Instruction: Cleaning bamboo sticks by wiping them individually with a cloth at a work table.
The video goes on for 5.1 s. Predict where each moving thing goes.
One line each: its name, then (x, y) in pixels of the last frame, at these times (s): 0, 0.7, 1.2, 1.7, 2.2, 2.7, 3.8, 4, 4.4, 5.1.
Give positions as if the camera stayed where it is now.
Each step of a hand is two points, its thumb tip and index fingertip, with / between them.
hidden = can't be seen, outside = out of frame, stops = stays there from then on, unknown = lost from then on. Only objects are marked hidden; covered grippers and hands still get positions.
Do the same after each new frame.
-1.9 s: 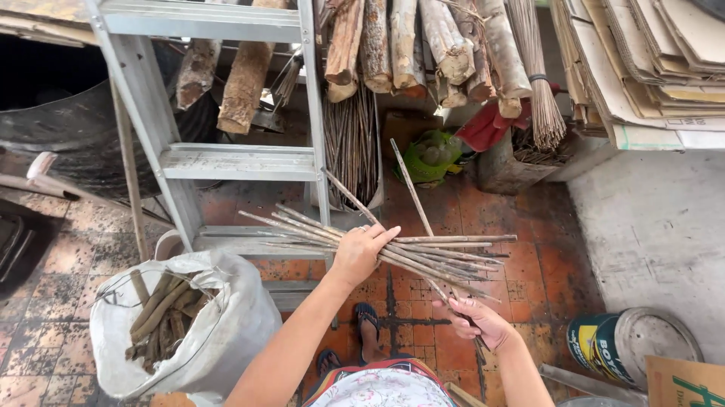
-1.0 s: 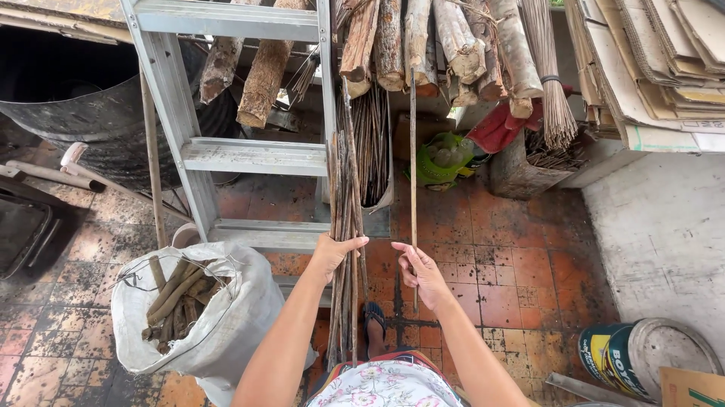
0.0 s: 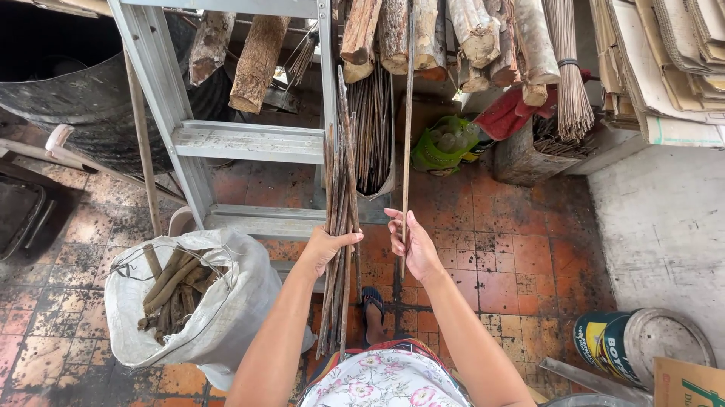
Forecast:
bundle of bamboo sticks: (340, 224) (337, 226) (337, 225) (336, 214) (338, 198) (339, 206) (340, 241) (334, 233) (344, 217) (326, 229)
single bamboo stick: (407, 153) (382, 185) (382, 219) (371, 151) hidden hidden hidden hidden hidden hidden
single bamboo stick: hidden hidden hidden hidden hidden (374, 133) (463, 212) (505, 201) (457, 193) (411, 194)
single bamboo stick: hidden hidden hidden hidden hidden (368, 135) (366, 247) hidden hidden hidden
left hand: (364, 238)/(353, 231) (361, 229)/(354, 227) (358, 229)/(355, 230) (356, 215)/(333, 222) (354, 202)/(354, 204) (355, 209)/(356, 210) (350, 246)/(343, 235) (348, 243)/(334, 235) (359, 235)/(352, 232) (350, 237)/(336, 223)
right hand: (411, 213)/(388, 210) (392, 233)/(376, 234) (390, 249)/(381, 242) (371, 172)/(377, 166) (368, 159)/(370, 161) (374, 153)/(374, 153) (471, 269)/(459, 265) (502, 252)/(485, 237) (465, 246)/(452, 223) (431, 255)/(425, 238)

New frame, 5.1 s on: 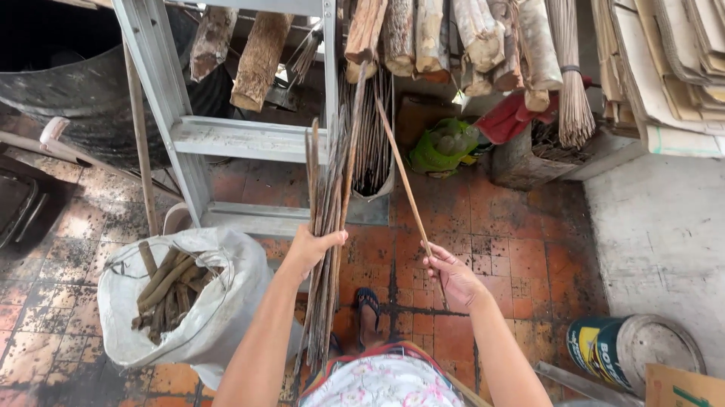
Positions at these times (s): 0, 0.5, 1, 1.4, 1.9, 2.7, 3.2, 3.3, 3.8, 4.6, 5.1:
bundle of bamboo sticks: (326, 232) (331, 233) (336, 230) (340, 214) (339, 206) (357, 205) (376, 223) (376, 226) (359, 218) (345, 214) (348, 217)
single bamboo stick: (411, 198) (363, 144) hidden hidden hidden hidden hidden hidden hidden hidden hidden
small bunch of bamboo sticks: hidden hidden hidden (373, 142) (385, 141) (416, 230) (397, 247) (397, 247) (395, 208) (407, 201) (405, 208)
left hand: (350, 240)/(337, 225) (344, 228)/(310, 243) (348, 227)/(326, 243) (354, 215)/(352, 220) (354, 203)/(356, 212) (383, 219)/(379, 216) (398, 224)/(383, 219) (401, 226)/(385, 226) (384, 219)/(377, 224) (367, 221)/(353, 212) (358, 227)/(346, 220)
right hand: (431, 260)/(424, 242) (364, 157)/(365, 152) (367, 157)/(376, 158) (372, 161)/(376, 164) (383, 181)/(379, 184) (429, 305)/(423, 306) (410, 305)/(415, 281) (409, 304)/(413, 281) (406, 290)/(395, 279) (405, 288)/(403, 279) (410, 288)/(401, 280)

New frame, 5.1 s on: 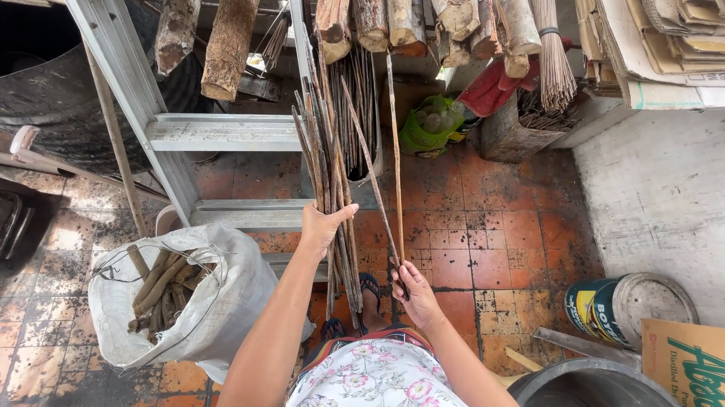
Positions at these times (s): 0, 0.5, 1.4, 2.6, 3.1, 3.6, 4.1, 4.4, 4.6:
bundle of bamboo sticks: (332, 201) (334, 205) (337, 211) (387, 258) (383, 275) (406, 330) (418, 334) (419, 307) (413, 310)
single bamboo stick: hidden hidden hidden hidden (364, 340) (364, 340) (364, 340) (363, 329) (376, 315)
small bunch of bamboo sticks: (390, 187) (395, 201) (382, 188) (438, 226) hidden hidden hidden hidden hidden
left hand: (343, 210)/(330, 205) (348, 211)/(335, 206) (357, 208)/(345, 211) (384, 265)/(386, 250) (406, 285)/(395, 276) (426, 351)/(416, 335) (362, 344)/(357, 346) (365, 339)/(353, 340) (371, 319)/(372, 316)
right hand: (402, 267)/(392, 260) (398, 262)/(390, 256) (372, 228)/(373, 229) (499, 295)/(491, 299) (402, 334)/(404, 313) (397, 383)/(408, 351) (412, 348)/(416, 348) (408, 325)/(412, 323) (399, 318)/(403, 316)

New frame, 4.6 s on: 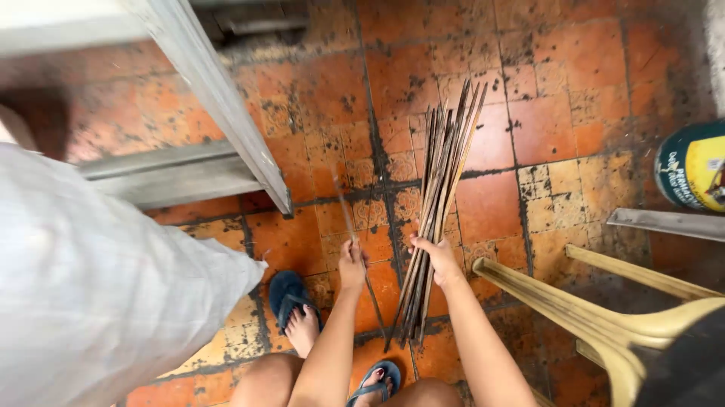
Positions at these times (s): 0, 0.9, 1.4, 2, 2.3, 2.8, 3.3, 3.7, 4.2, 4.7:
bundle of bamboo sticks: (436, 220) (392, 65) outside outside outside outside outside outside outside outside

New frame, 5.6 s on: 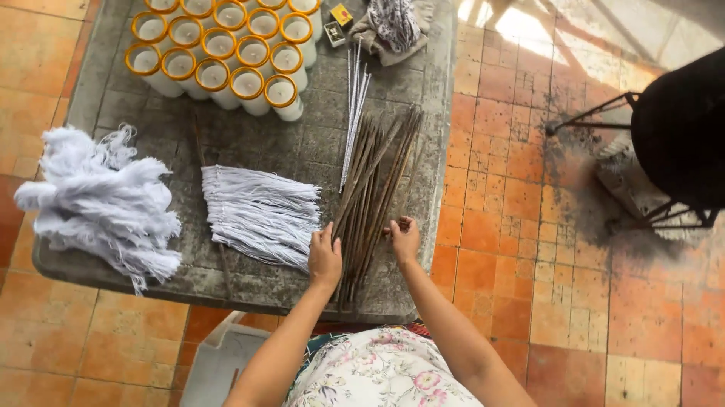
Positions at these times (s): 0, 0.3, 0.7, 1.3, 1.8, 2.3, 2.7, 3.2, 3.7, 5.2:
single bamboo stick: hidden hidden hidden (401, 205) (408, 156) (421, 92) (403, 26) (458, 54) (419, 138) (391, 187)
beige cloth: (391, 47) (391, 47) (391, 47) (391, 47) (391, 47) (391, 47) (406, 29) (446, 63) (383, 144) (370, 187)
patterned cloth: (394, 19) (394, 19) (394, 19) (394, 19) (394, 19) outside outside (381, 8) (381, 8) hidden
thin white waxed wick: hidden hidden hidden hidden hidden hidden hidden (393, 71) (359, 117) (359, 117)
left hand: (337, 242)/(332, 225) (344, 254)/(337, 246) (378, 195)/(372, 184) (393, 208)/(392, 206) (392, 76)/(394, 77) (393, 27)/(400, 14) outside (394, 71)/(395, 49) (382, 140)/(377, 125) (385, 199)/(390, 204)
right hand: (392, 223)/(399, 219) (391, 214)/(403, 206) (389, 226)/(398, 216) (404, 189)/(399, 198) (409, 149)/(400, 155) (412, 94)/(407, 93) (384, 35)/(400, 35) (452, 44)/(449, 47) (429, 147)/(418, 150) (417, 163)/(409, 157)

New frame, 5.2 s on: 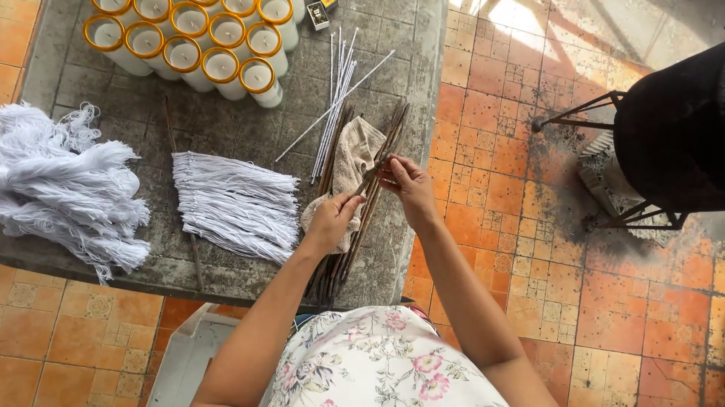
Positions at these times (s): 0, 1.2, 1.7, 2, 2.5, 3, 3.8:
single bamboo stick: (366, 187) (367, 212) (444, 217) (442, 227) (466, 226) (407, 167) (467, 171)
beige cloth: (349, 175) (349, 175) (349, 175) (349, 175) (357, 182) (412, 204) (444, 210)
left hand: (358, 200)/(364, 205) (362, 211)/(372, 219) (446, 217)/(450, 228) (448, 222)/(455, 232) (398, 173)/(392, 154) (413, 203)/(407, 188) (430, 238)/(418, 221)
right hand: (393, 163)/(386, 156) (395, 191)/(392, 191) (525, 272)/(524, 271) outside (466, 249)/(459, 242) (416, 243)/(411, 230) (426, 240)/(428, 226)

